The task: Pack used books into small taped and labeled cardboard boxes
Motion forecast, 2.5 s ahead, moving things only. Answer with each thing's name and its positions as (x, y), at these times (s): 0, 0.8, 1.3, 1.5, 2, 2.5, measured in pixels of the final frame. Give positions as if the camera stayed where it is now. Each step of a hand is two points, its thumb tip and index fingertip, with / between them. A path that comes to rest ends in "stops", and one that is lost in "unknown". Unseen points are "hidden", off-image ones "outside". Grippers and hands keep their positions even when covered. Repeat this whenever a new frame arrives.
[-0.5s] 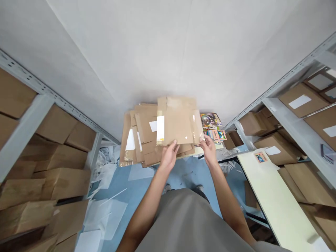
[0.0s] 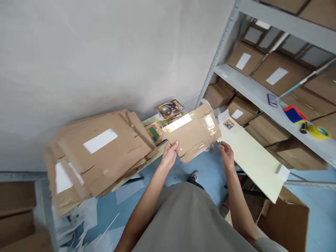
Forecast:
small folding cardboard box: (193, 131) (252, 142) (256, 141) (256, 139) (255, 138) (261, 143)
left hand: (179, 140)/(179, 139) (239, 135)/(234, 134) (244, 133)/(243, 133) (244, 132)/(245, 134) (245, 130)/(245, 135) (251, 135)/(246, 138)
right hand: (218, 145)/(219, 142) (265, 155)/(263, 157) (261, 154)/(260, 157) (259, 151)/(257, 154) (258, 148)/(255, 151) (272, 151)/(265, 153)

